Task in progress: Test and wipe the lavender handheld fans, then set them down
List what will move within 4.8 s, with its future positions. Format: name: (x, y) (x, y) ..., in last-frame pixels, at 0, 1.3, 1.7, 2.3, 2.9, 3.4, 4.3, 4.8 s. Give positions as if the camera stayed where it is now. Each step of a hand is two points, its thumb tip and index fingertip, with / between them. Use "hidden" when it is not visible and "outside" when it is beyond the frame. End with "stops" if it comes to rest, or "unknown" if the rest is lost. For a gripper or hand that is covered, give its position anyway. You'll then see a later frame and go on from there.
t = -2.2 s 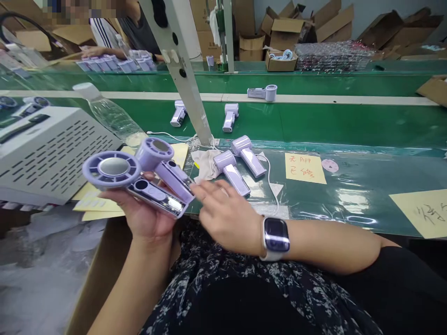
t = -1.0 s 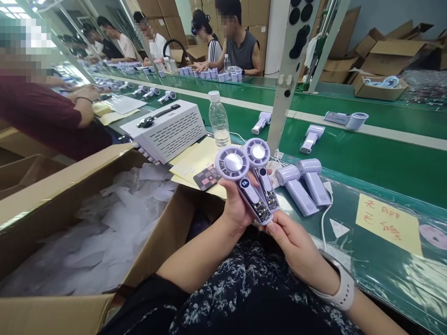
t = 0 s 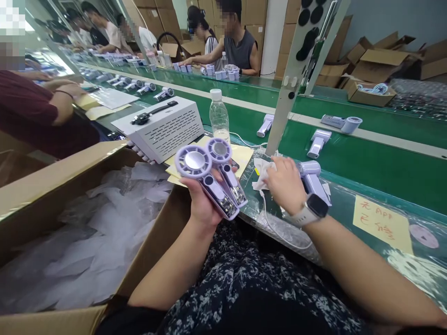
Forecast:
lavender handheld fan: (205, 179) (232, 204) (258, 187) (276, 198) (275, 200) (269, 198) (273, 200) (285, 208)
lavender handheld fan: (226, 168) (257, 190) (300, 196) (317, 205) (312, 205) (311, 211) (311, 205) (321, 216)
left hand: (182, 171)/(222, 182) (218, 206)/(236, 198) (259, 186)/(263, 186) (292, 226)/(286, 204) (289, 227)/(284, 205) (281, 210)/(275, 199) stops
right hand: (265, 177)/(263, 179) (264, 163)/(266, 147) (296, 214)/(288, 192) (313, 224)/(303, 212) (307, 220)/(296, 212) (309, 218)/(298, 215) (316, 205)/(300, 211) (327, 210)/(307, 206)

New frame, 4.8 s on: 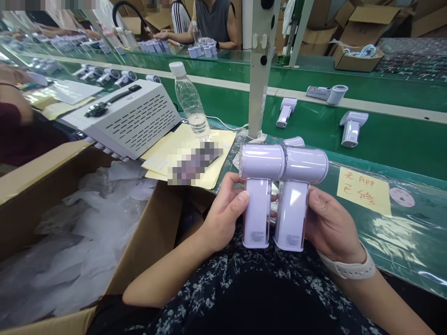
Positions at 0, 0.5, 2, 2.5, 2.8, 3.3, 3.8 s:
lavender handheld fan: (260, 191) (258, 189) (262, 233) (243, 175) (254, 192) (272, 221) (270, 226)
lavender handheld fan: (298, 194) (304, 196) (321, 242) (397, 178) (372, 196) (333, 223) (340, 237)
left hand: (251, 192)/(252, 182) (254, 187)/(267, 189) (268, 226)/(274, 209) (246, 175)/(217, 144) unknown
right hand: (303, 187)/(285, 185) (309, 180)/(291, 198) (306, 261)/(330, 200) (397, 208)/(362, 178) unknown

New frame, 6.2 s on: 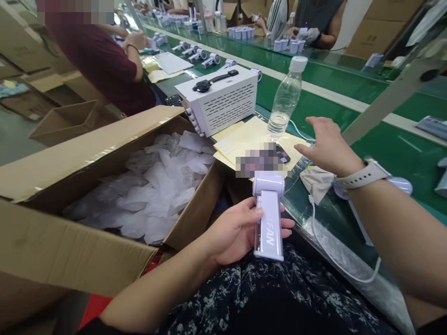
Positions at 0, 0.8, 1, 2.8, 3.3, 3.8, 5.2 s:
lavender handheld fan: (269, 212) (243, 173) (239, 172) (277, 201) (318, 208) (375, 216) (373, 223)
clear plastic water bottle: (286, 99) (329, 111) hidden (300, 101) (309, 98) stops
left hand: (269, 212)/(279, 204) (239, 171)/(250, 165) (235, 157)/(259, 162) (278, 209)/(274, 184) unknown
right hand: (295, 146)/(307, 120) (323, 98)/(328, 91) unknown

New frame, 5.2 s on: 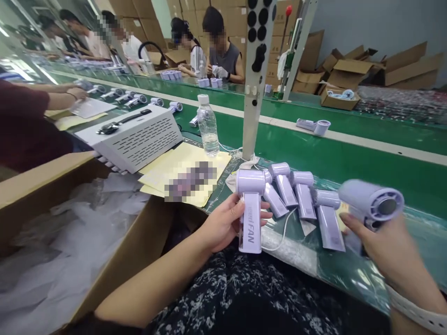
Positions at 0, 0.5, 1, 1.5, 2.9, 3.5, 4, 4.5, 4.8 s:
lavender handheld fan: (251, 207) (236, 219) (254, 217) (251, 216) (251, 217) (257, 218) (259, 221) (257, 220) (257, 209)
lavender handheld fan: (368, 210) (284, 219) (295, 225) (284, 223) (292, 227) (289, 218) (289, 223) (288, 223) (291, 218)
left hand: (249, 200)/(257, 194) (245, 233)/(252, 214) (257, 221)/(255, 201) (240, 213)/(244, 201) (247, 225)/(255, 213) (258, 231)/(258, 209) (257, 231)/(257, 212) (253, 232)/(256, 210) (256, 231)/(257, 206)
right hand: (338, 212)/(347, 202) (297, 212)/(280, 212) (304, 218)/(287, 212) (295, 214)/(277, 218) (298, 214)/(283, 223) (295, 210)/(290, 200) (289, 212)/(284, 209) (289, 214)/(282, 210) (290, 217)/(285, 205)

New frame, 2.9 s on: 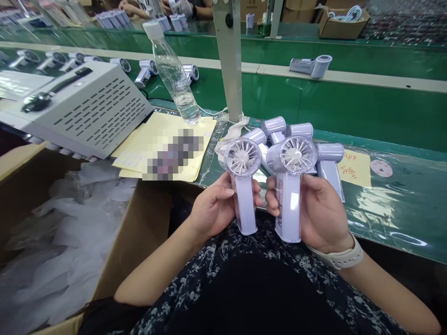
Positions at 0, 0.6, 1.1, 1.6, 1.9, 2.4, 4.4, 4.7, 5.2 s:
lavender handheld fan: (244, 181) (252, 182) (254, 184) (251, 185) (250, 172) (237, 191) (165, 171) (240, 178) (292, 196)
lavender handheld fan: (292, 184) (287, 176) (287, 182) (286, 182) (290, 175) (297, 210) hidden (294, 177) (332, 170)
left hand: (240, 191)/(248, 177) (254, 195)/(251, 172) (252, 196)/(251, 176) (247, 198)/(250, 174) (251, 195)/(249, 169) (240, 188)/(253, 186) (133, 116)/(145, 92) (256, 162)/(231, 126) (256, 143)/(253, 119)
right hand: (298, 169)/(281, 182) (294, 167)/(287, 157) (287, 170)/(280, 168) (286, 172)/(279, 168) (289, 174)/(282, 163) (289, 198)/(284, 197) unknown

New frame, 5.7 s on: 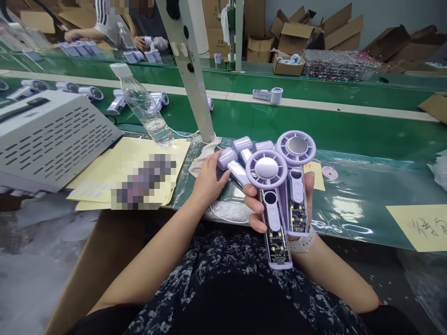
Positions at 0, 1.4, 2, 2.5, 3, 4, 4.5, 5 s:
lavender handheld fan: (271, 203) (290, 189) (316, 185) (329, 164) (263, 172) (170, 183) (112, 224) (108, 207)
lavender handheld fan: (296, 177) (310, 171) (335, 194) (288, 174) hidden hidden hidden hidden
lavender handheld fan: (234, 167) (234, 167) (234, 167) (234, 167) (227, 172) (161, 171) (89, 204) (65, 186)
white charging cable: (230, 221) (230, 221) (230, 221) (230, 221) (230, 221) (230, 221) (230, 221) (214, 228)
left hand: (227, 171)/(223, 152) (225, 173)/(221, 152) (225, 172)/(221, 151) (224, 170)/(221, 152) (227, 170)/(215, 157) (144, 170)/(190, 166) (68, 221)/(144, 212) (58, 212)/(139, 195)
right hand: (312, 167)/(256, 182) (323, 166)/(281, 165) (343, 164)/(307, 140) (333, 164)/(307, 153) unknown

